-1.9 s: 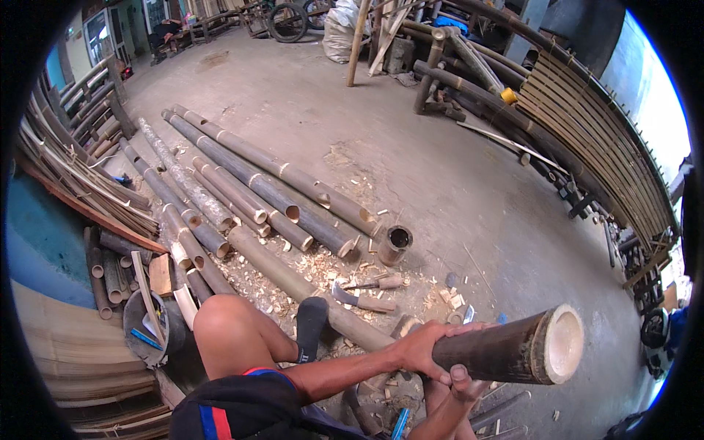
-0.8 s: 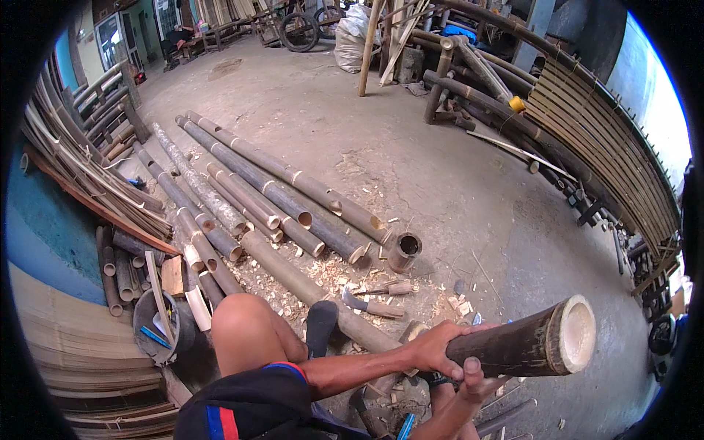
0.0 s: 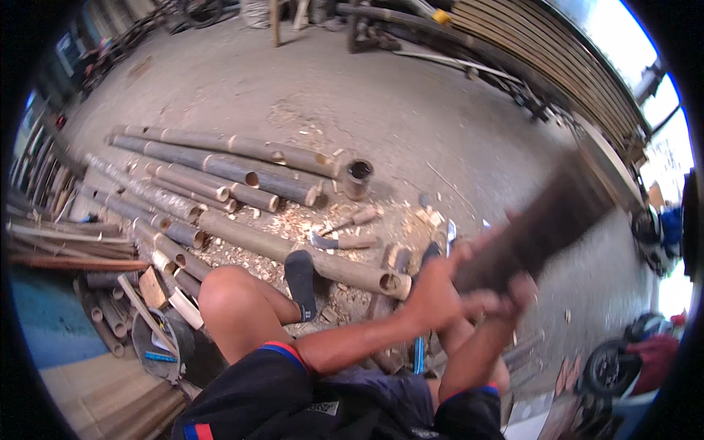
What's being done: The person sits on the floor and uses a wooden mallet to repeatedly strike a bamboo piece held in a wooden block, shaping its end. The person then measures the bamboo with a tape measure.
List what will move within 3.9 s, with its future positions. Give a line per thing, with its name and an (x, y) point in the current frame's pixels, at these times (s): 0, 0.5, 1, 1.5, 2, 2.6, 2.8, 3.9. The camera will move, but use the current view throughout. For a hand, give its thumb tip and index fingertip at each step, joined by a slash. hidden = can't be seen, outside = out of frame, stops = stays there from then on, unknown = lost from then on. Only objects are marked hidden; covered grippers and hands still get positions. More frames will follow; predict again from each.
dark notched bamboo pole: (517, 247) (352, 249) (442, 221) (431, 207) (446, 209) stops
thick pale bamboo pole with end hole: (292, 253) (292, 253) (292, 253) (292, 253) (292, 253) (292, 253) (264, 238) (290, 264)
left hand: (493, 296)/(482, 255) (346, 193)/(362, 204) (185, 278)/(207, 245) (195, 301)/(206, 297) (271, 374)/(257, 355) (260, 399)/(253, 399) (224, 344)/(218, 334) (275, 250)/(282, 248)
right hand: (502, 274)/(503, 218) (365, 356)/(377, 336) (412, 274)/(417, 280) (438, 273)/(448, 269) (356, 303)/(366, 288) (348, 320)/(356, 301) (386, 291)/(396, 277) (414, 308)/(406, 303)

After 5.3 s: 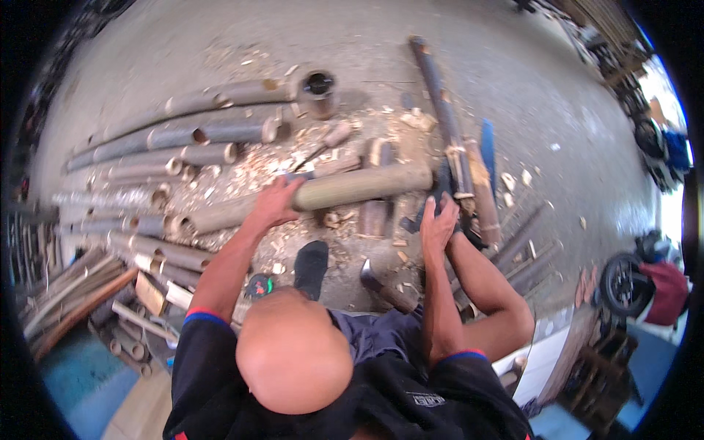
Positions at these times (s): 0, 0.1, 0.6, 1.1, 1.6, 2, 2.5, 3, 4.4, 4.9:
thick pale bamboo pole with end hole: (303, 196) (302, 200) (295, 208) stops
green and black tape measure: (260, 287) (260, 287) (260, 287) (263, 286) (283, 269) (312, 244) (306, 254) (331, 250) (434, 195) (438, 198)
short bamboo support block: (376, 202) (373, 203) (375, 213) (363, 218) (365, 208) stops
left hand: (296, 218)/(302, 179) (301, 218)/(307, 180) (289, 228)/(293, 189) (283, 294)/(264, 268) (288, 269)/(285, 252) (311, 244)/(307, 236) (302, 252)/(302, 243) (294, 239)/(295, 239) (203, 215)/(197, 217) (333, 201)/(320, 182)
right hand: (427, 201)/(442, 195) (391, 219)/(410, 210) (372, 243)/(399, 223) (360, 246)/(374, 218) (308, 273)/(310, 237) (315, 250)/(316, 232) (308, 267)/(305, 232) (342, 262)/(328, 229) (443, 206)/(434, 181) (440, 207)/(432, 183)

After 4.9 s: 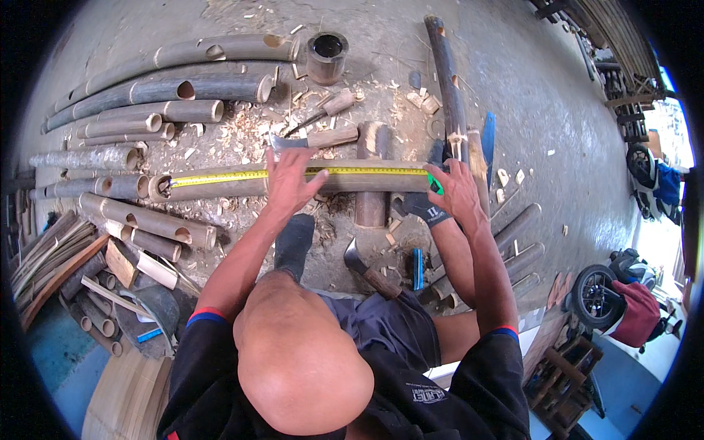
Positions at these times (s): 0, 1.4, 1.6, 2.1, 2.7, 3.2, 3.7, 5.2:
green and black tape measure: (436, 184) (383, 154) (372, 150) (400, 140) stops
curved knife with dark handle: (371, 274) (371, 274) (371, 274) (371, 274) (359, 249) (355, 199) (358, 204) hidden
short bamboo support block: (373, 189) (373, 189) (373, 189) (373, 189) (373, 189) (373, 189) (373, 189) (369, 203)
left hand: (324, 174)/(311, 151) (346, 174)/(336, 127) (349, 176)/(335, 126) (348, 176)/(326, 153) (343, 184)/(321, 162) (343, 182)/(324, 160) (344, 181)/(324, 159) (310, 198)/(326, 159)
right hand: (434, 193)/(430, 167) (378, 165)/(373, 143) (368, 161)/(364, 138) (392, 154)/(412, 139) (356, 261)/(364, 250) (348, 204)/(355, 210) (354, 214)/(359, 222) (353, 224)/(382, 210)

